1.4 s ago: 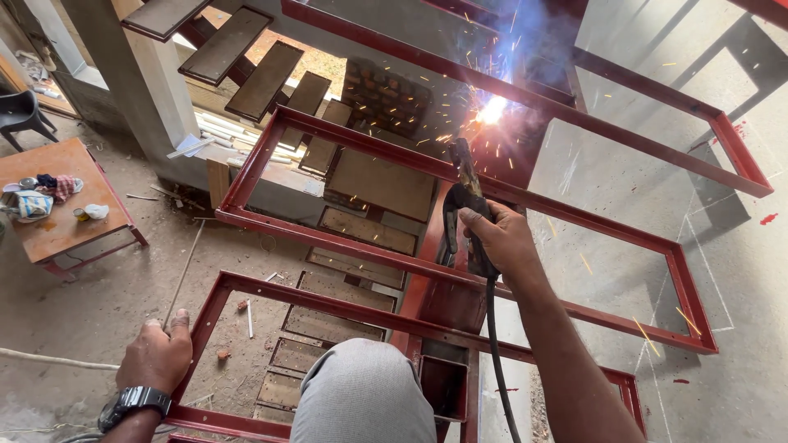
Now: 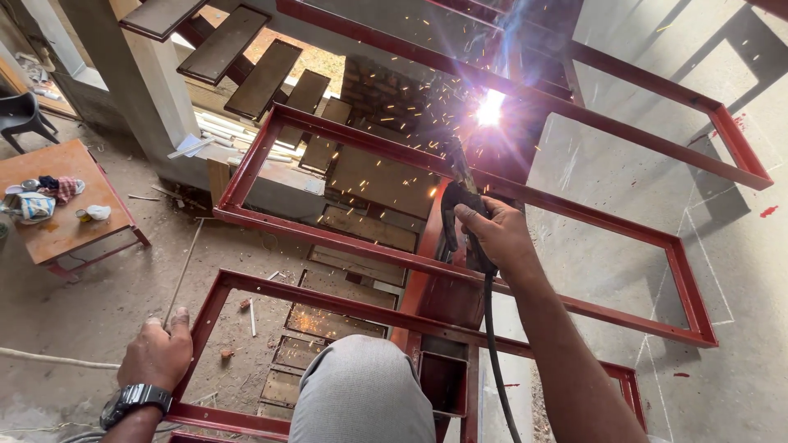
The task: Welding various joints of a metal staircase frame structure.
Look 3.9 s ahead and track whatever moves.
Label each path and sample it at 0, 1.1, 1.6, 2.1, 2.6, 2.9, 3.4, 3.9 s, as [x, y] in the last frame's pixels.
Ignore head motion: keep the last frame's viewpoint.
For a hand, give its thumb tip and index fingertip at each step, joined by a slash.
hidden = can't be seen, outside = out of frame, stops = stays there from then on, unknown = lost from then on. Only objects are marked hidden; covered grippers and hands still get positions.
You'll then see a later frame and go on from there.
black welding electrode holder with cable: [468, 203] [468, 202] [472, 202] [478, 206] [567, 248] [654, 248] [702, 254] [725, 275]
thin spare welding rod: [185, 272] [183, 271] [183, 271] [182, 270] [167, 269] stops
left hand: [180, 312]/[163, 333] [180, 312]/[165, 333] [181, 312]/[164, 331] [179, 311]/[162, 330] [174, 310]/[155, 331] [170, 312]/[149, 334] [159, 311]/[142, 327] [157, 313]/[144, 334]
right hand: [458, 208]/[457, 208] [461, 208]/[461, 215] [467, 206]/[463, 208] [465, 230]/[469, 212] [581, 282]/[591, 242] [633, 281]/[666, 260] [662, 272]/[700, 261] [723, 275]/[708, 273]

